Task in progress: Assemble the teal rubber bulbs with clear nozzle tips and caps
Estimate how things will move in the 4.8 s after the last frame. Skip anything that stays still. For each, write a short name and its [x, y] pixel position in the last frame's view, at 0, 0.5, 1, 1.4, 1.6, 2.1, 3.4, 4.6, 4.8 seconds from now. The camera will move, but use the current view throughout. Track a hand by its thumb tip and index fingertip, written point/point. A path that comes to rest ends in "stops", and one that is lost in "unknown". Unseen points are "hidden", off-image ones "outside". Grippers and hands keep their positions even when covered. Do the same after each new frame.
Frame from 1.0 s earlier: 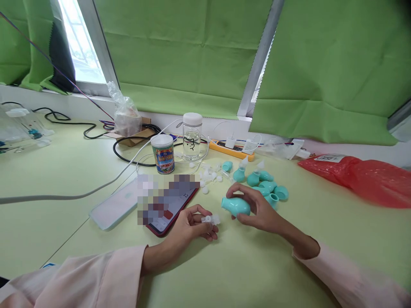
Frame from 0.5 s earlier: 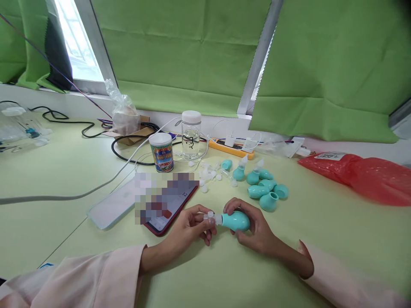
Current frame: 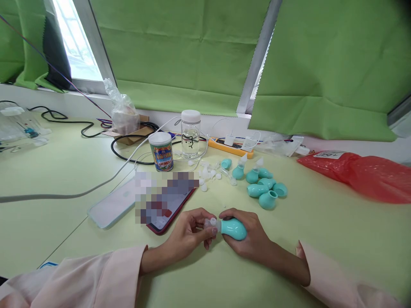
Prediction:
teal rubber bulb: [234, 228] [231, 230] [195, 225] [200, 228] [200, 231] [196, 240] [194, 230] [230, 186] [229, 186]
clear plastic connector tube: [214, 224] [213, 227] [205, 216] [210, 220] [209, 221] [205, 220] [209, 224] [237, 176] [236, 178]
translucent pointed nozzle tip: hidden hidden hidden hidden hidden hidden [219, 219] [241, 169] [239, 172]
left hand: [221, 230]/[219, 225] [219, 237]/[219, 226] [211, 218]/[216, 212] [215, 226]/[213, 221] [217, 229]/[213, 224] [209, 222]/[211, 220] [217, 229]/[225, 223] [209, 224]/[215, 224] [211, 226]/[216, 227]
right hand: [226, 232]/[220, 222] [218, 244]/[217, 229] [226, 211]/[220, 205] [229, 208]/[225, 210] [228, 209]/[224, 212] [208, 187]/[206, 177] [222, 226]/[215, 220] [237, 172]/[236, 165] [208, 188]/[199, 175]

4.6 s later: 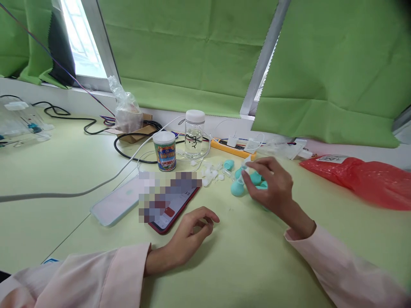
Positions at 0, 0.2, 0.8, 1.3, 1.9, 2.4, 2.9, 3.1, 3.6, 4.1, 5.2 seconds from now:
left hand: [214, 225]/[219, 225] [215, 227]/[220, 228] [217, 223]/[220, 223] [220, 222]/[222, 219] [218, 219]/[219, 211] [218, 222]/[221, 211] [219, 223]/[224, 216] [218, 220]/[223, 219] [217, 216]/[221, 231] [217, 214]/[223, 233] [225, 233]/[227, 217]
right hand: [242, 174]/[241, 167] [212, 188]/[203, 176] [216, 199]/[212, 199] [224, 224]/[223, 222] [226, 229]/[221, 229] [226, 226]/[220, 222] [228, 226]/[218, 223] [227, 228]/[218, 219] [224, 229]/[217, 219] [223, 229]/[221, 221] [229, 228]/[225, 216]

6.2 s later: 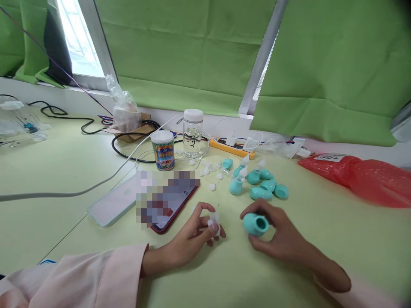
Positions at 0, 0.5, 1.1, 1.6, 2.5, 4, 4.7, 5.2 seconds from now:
teal rubber bulb: [256, 224] [226, 243] [223, 242] [223, 241] [242, 220] [241, 234] [242, 237] [247, 243]
clear plastic connector tube: [214, 223] [209, 226] [203, 225] [201, 226] [236, 210] [227, 228] [229, 234] [232, 242]
translucent pointed nozzle tip: [196, 209] [196, 209] [196, 209] [196, 209] hidden [218, 222] [218, 231] [222, 240]
left hand: [217, 221]/[216, 217] [208, 213]/[211, 219] [205, 216]/[196, 230] [203, 219]/[196, 234] [206, 221]/[217, 208] [220, 230]/[220, 220] [224, 238]/[219, 234] [228, 250]/[228, 251]
right hand: [255, 233]/[251, 220] [227, 258]/[221, 239] [219, 241]/[216, 228] [212, 248]/[213, 237] [233, 225]/[233, 227] [228, 235]/[237, 242] [239, 234]/[242, 238] [234, 248]/[244, 253]

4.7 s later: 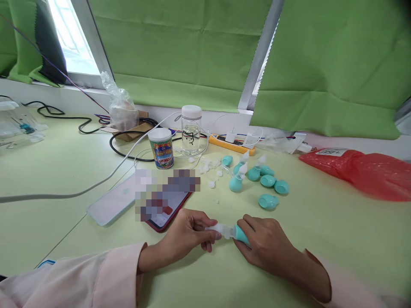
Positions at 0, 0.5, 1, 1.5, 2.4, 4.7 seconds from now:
teal rubber bulb: [242, 234] [247, 241] [245, 242] [250, 262] [255, 187] [254, 187]
clear plastic connector tube: [229, 232] [232, 240] [231, 240] [232, 244] [263, 179] [260, 179]
translucent pointed nozzle tip: [218, 229] [221, 238] [220, 233] [220, 231] [268, 172] [264, 172]
left hand: [223, 236]/[219, 231] [227, 248]/[227, 249] [225, 240]/[228, 232] [225, 240]/[232, 245] [216, 230]/[222, 234] unknown
right hand: [239, 232]/[242, 236] [234, 246]/[245, 250] [227, 258]/[230, 256] [227, 259]/[223, 254] [261, 182]/[263, 177] unknown

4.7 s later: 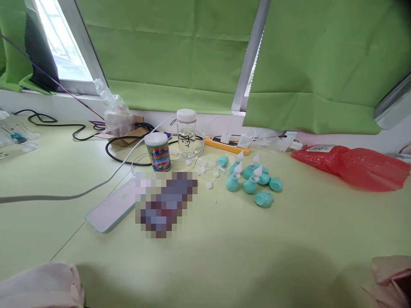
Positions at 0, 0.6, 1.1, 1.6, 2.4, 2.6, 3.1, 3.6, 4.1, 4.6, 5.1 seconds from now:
teal rubber bulb: [263, 199] [263, 199] [251, 211] [248, 206] [245, 212] [245, 211] [241, 209] stops
clear plastic connector tube: hidden hidden hidden hidden hidden hidden hidden hidden hidden [233, 221] [223, 248]
translucent pointed nozzle tip: [209, 185] [209, 185] hidden hidden hidden hidden [214, 197] stops

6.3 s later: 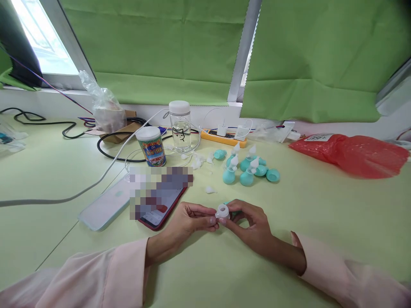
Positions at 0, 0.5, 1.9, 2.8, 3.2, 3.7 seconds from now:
teal rubber bulb: [232, 206] [232, 206] [232, 206] [233, 210] [234, 202] [240, 210]
clear plastic connector tube: [222, 213] [222, 213] [223, 217] [215, 209] [216, 213] [221, 217]
left hand: [219, 222]/[222, 215] [216, 219]/[218, 214] [224, 222]/[226, 213] [215, 210]/[221, 208] [220, 216]/[222, 208] [222, 226]/[221, 212]
right hand: [222, 220]/[225, 216] [219, 221]/[222, 220] [219, 224]/[225, 228] [232, 210]/[232, 209] [235, 210]/[226, 202] [237, 213]/[231, 210]

